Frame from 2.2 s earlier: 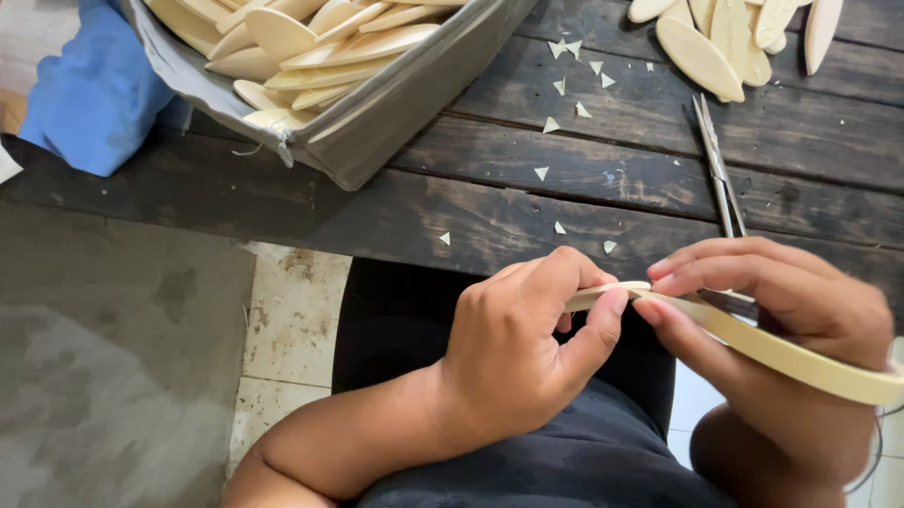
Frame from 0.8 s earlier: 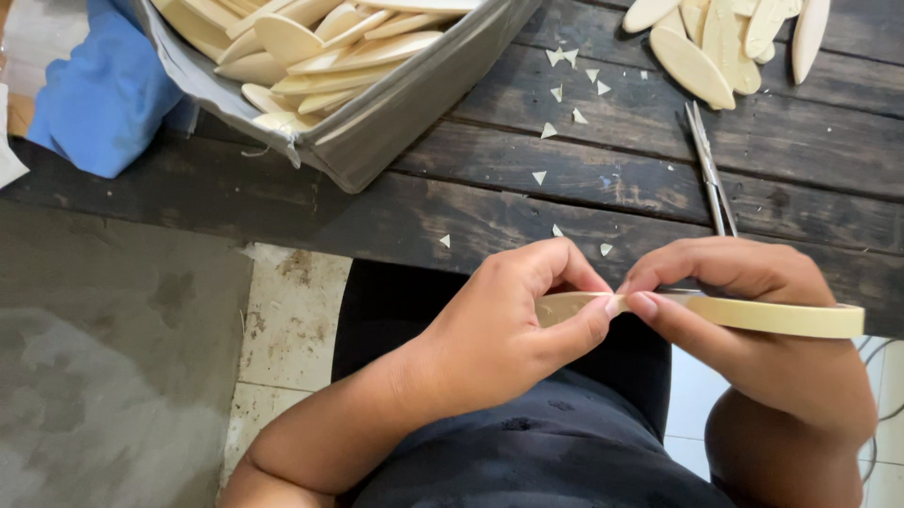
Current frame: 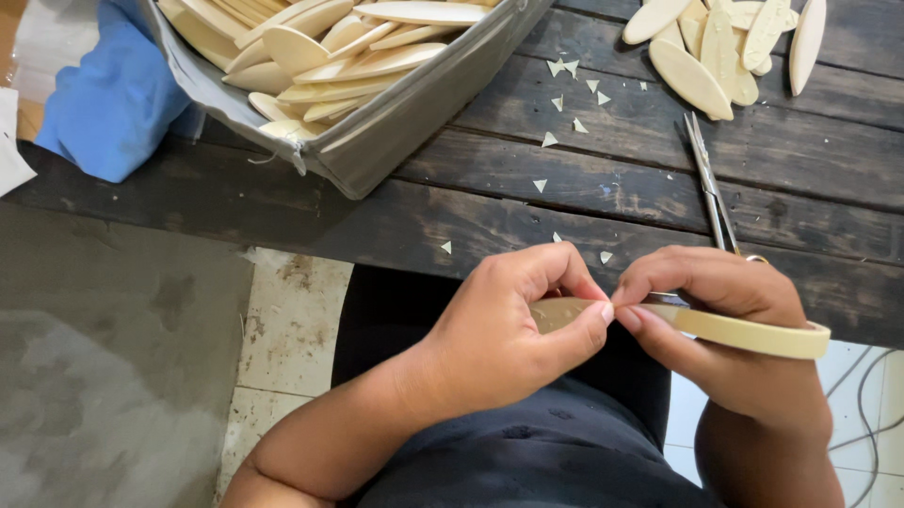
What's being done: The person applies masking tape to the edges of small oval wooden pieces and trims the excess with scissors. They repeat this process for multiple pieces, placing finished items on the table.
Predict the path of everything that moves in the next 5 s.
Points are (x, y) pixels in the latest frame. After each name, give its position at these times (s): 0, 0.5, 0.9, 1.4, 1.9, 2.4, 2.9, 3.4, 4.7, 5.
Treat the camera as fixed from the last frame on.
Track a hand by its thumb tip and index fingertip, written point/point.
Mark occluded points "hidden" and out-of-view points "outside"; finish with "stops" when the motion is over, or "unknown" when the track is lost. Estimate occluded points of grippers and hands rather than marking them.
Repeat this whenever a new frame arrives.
masking tape roll: (746, 329) (732, 337) (723, 343) (746, 325) (728, 214) (677, 213) (649, 223) (629, 229) stops
gold-handled steel scissors: (715, 206) (715, 206) (715, 206) (715, 206) (715, 206) (715, 206) (715, 206) (715, 206) (715, 206) (714, 224)
taped oval wooden piece: (564, 312) (565, 311) (564, 307) (543, 272) (563, 271) (554, 262) (555, 247) (573, 248) (555, 243) (534, 267)
left hand: (604, 311)/(585, 317) (614, 315)/(594, 317) (612, 303)/(594, 309) (583, 270)/(573, 267) (567, 261)/(584, 247) (572, 255)/(585, 234) (555, 248)/(567, 210) (556, 252)/(576, 220) (589, 253)/(609, 248) (592, 277)/(570, 264)
right hand: (619, 310)/(628, 318) (627, 309)/(633, 323) (634, 309)/(633, 309) (653, 300)/(659, 305) (612, 235)/(673, 263) (591, 221)/(610, 262) (592, 250)/(630, 272) (646, 222)/(615, 240) (676, 265)/(666, 263) (717, 291)/(726, 285)

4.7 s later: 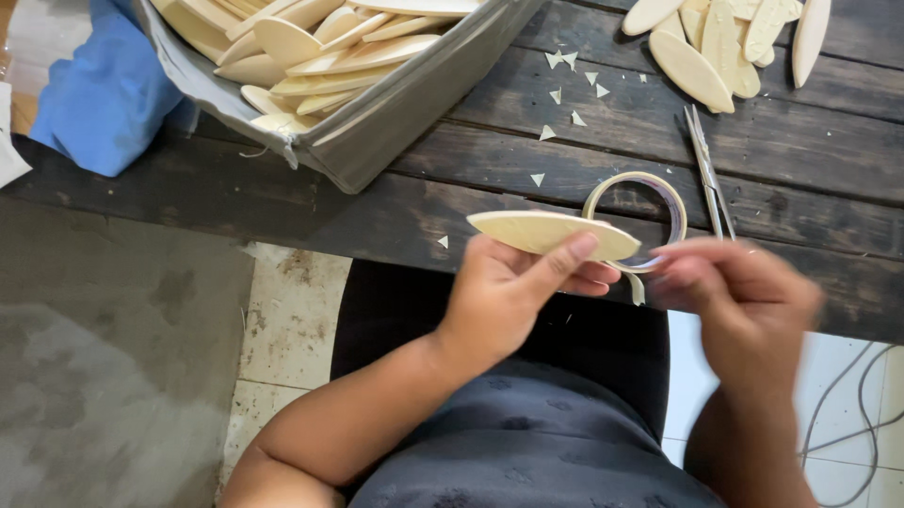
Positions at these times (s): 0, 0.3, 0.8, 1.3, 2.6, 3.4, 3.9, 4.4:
gold-handled steel scissors: (713, 195) (710, 215) (718, 255) (792, 312) (684, 353) (704, 362) (784, 372) (687, 348)
taped oval wooden piece: (554, 234) (532, 258) (529, 266) (539, 294) (530, 312) (523, 307) (525, 295) (530, 296)
left hand: (587, 244)/(608, 240) (590, 268)/(568, 256) (582, 272)/(562, 266) (595, 310)/(581, 300) (588, 341)/(572, 313) (590, 342)/(567, 308) (587, 327)/(565, 297) (583, 324)/(574, 297)
right hand: (675, 257)/(666, 256) (717, 284)/(726, 278) (697, 330)/(734, 343) (792, 431)/(763, 344) (707, 458)/(781, 350) (741, 435)/(813, 388) (776, 437)/(798, 409) (706, 459)/(765, 339)

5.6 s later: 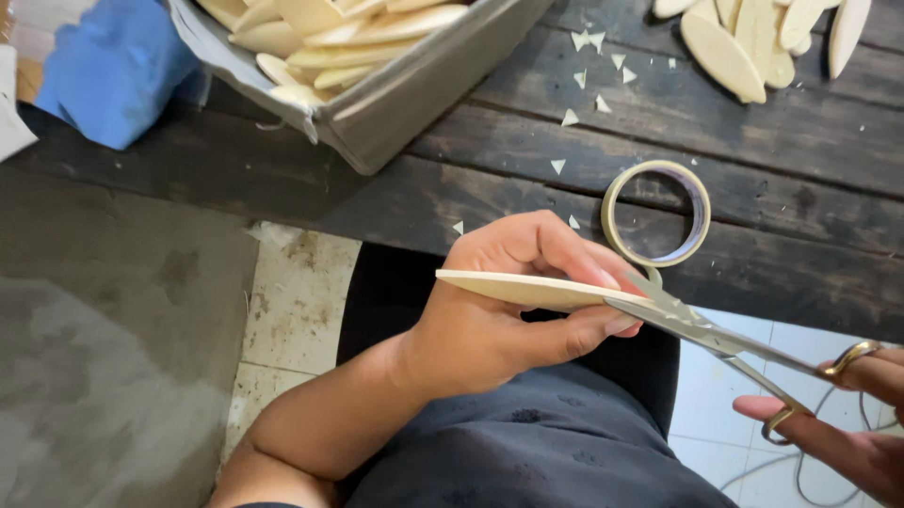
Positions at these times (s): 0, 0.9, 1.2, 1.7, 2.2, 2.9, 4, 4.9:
gold-handled steel scissors: (737, 350) (796, 360) (724, 347) (717, 343) (726, 342) (774, 274) (788, 167) (788, 167)
taped oval wooden piece: (548, 291) (555, 287) (558, 288) (560, 292) (550, 287) (556, 269) (563, 254) (730, 108)
left hand: (622, 332)/(599, 295) (624, 335)/(594, 296) (617, 333)/(597, 296) (615, 334)/(601, 296) (621, 331)/(597, 295) (627, 311)/(596, 283) (582, 233)/(605, 263) (503, 172)/(520, 207)
right hand: (777, 405)/(764, 371) (806, 493)/(798, 379) (723, 455)/(805, 335) (718, 423)/(816, 332) (781, 398)/(738, 393) (769, 365)/(801, 337) (771, 253)/(783, 212) (764, 152)/(796, 117)

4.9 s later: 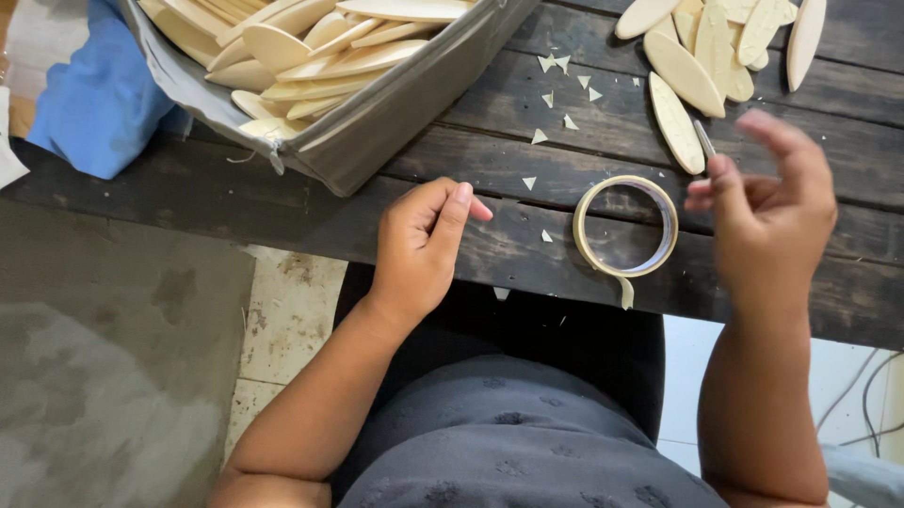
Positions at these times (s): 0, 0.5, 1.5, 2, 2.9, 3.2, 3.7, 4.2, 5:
masking tape roll: (626, 226) (668, 193) (670, 222) (672, 219) (721, 229) (731, 227) (741, 214) (730, 216) (731, 216)
bunch of oval wooden pieces: hidden hidden hidden hidden hidden hidden hidden (288, 31) outside
left hand: (463, 189)/(484, 222) (533, 231)/(546, 223) (648, 272)/(649, 268) (529, 147)/(534, 183) (635, 256)/(638, 213) (612, 238)/(582, 239) (413, 24)/outside (314, 71)/(289, 26) (253, 1)/(156, 90)
right hand: (718, 162)/(744, 128) (640, 209)/(644, 219) (675, 263)/(663, 237) (649, 239)/(666, 229) (656, 231)/(688, 247) (659, 228)/(695, 242) (712, 196)/(737, 218) (693, 195)/(721, 218) (695, 195)/(722, 217)

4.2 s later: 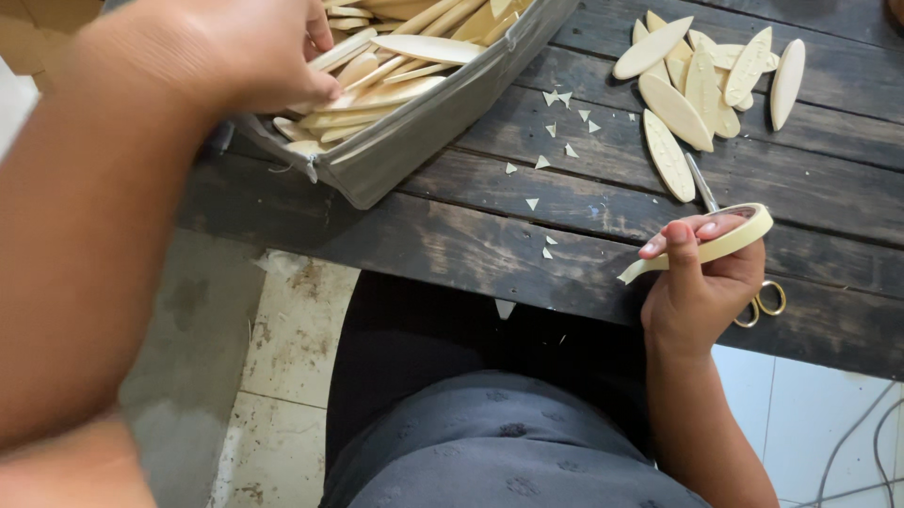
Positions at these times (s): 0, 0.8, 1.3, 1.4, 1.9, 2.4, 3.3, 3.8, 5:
masking tape roll: (709, 238) (711, 239) (725, 241) (724, 242) (721, 243) (722, 243) (766, 315) (759, 296) (768, 333)
plain oval wooden piece: hidden hidden (550, 215) (545, 213) (516, 219) (540, 188) (572, 292) (570, 311) (631, 299)
bunch of oval wooden pieces: (322, 63) (350, 29) (525, 175) (523, 178) (518, 197) stops
left hand: (341, 97)/(322, 59) (299, 38)/(214, 105) (517, 216)/(543, 205) (507, 220)/(539, 207) (527, 234)/(515, 211) (528, 226)/(513, 210) (613, 277)/(608, 285) (605, 290)/(601, 279) (606, 311)/(644, 267)
right hand: (677, 219)/(703, 240) (679, 219)/(704, 240) (748, 234)/(732, 232) (752, 237)/(729, 228) (747, 234)/(727, 228) (743, 233)/(729, 229) (704, 302)/(728, 305) (653, 288)/(672, 286) (632, 326)/(649, 325)

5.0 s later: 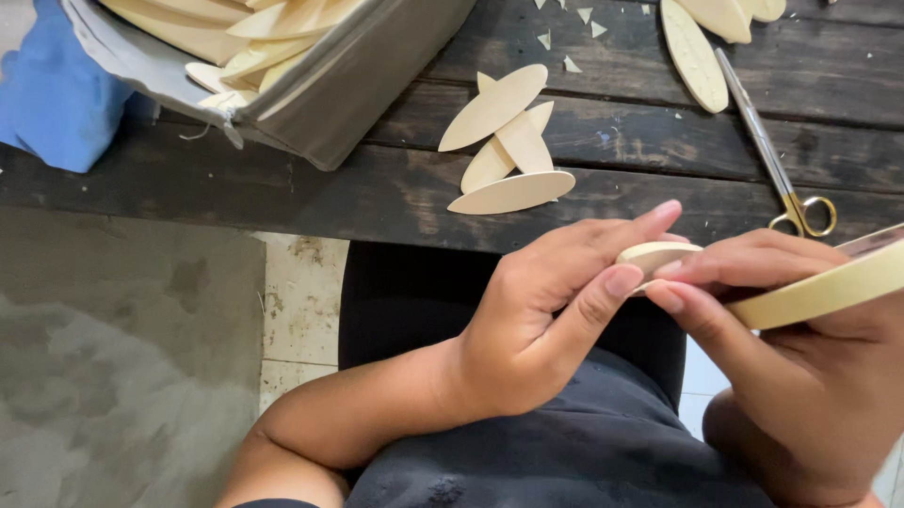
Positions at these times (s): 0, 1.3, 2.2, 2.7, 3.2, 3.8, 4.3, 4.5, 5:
masking tape roll: (833, 279) (815, 308) (815, 304) (845, 341) (844, 291) (847, 290) (851, 289) (845, 291) (825, 296)
plain oval wooden piece: (657, 258) (658, 286) (651, 289) (635, 236) (655, 238) (670, 239) (672, 239) (660, 242) (615, 190)
left hand: (626, 277)/(671, 213) (619, 302)/(688, 258) (626, 315)/(684, 259) (594, 265)/(635, 209) (606, 286)/(647, 218) (614, 299)/(655, 220) (614, 301)/(660, 223) (612, 298)/(652, 234) (571, 234)/(600, 185)
right hand: (657, 282)/(677, 278) (673, 306)/(686, 304) (659, 296)/(682, 307) (731, 247)/(735, 248) (638, 281)/(679, 270) (652, 272)/(695, 276) (652, 271)/(692, 273) (640, 274)/(680, 273) (614, 268)/(661, 213)

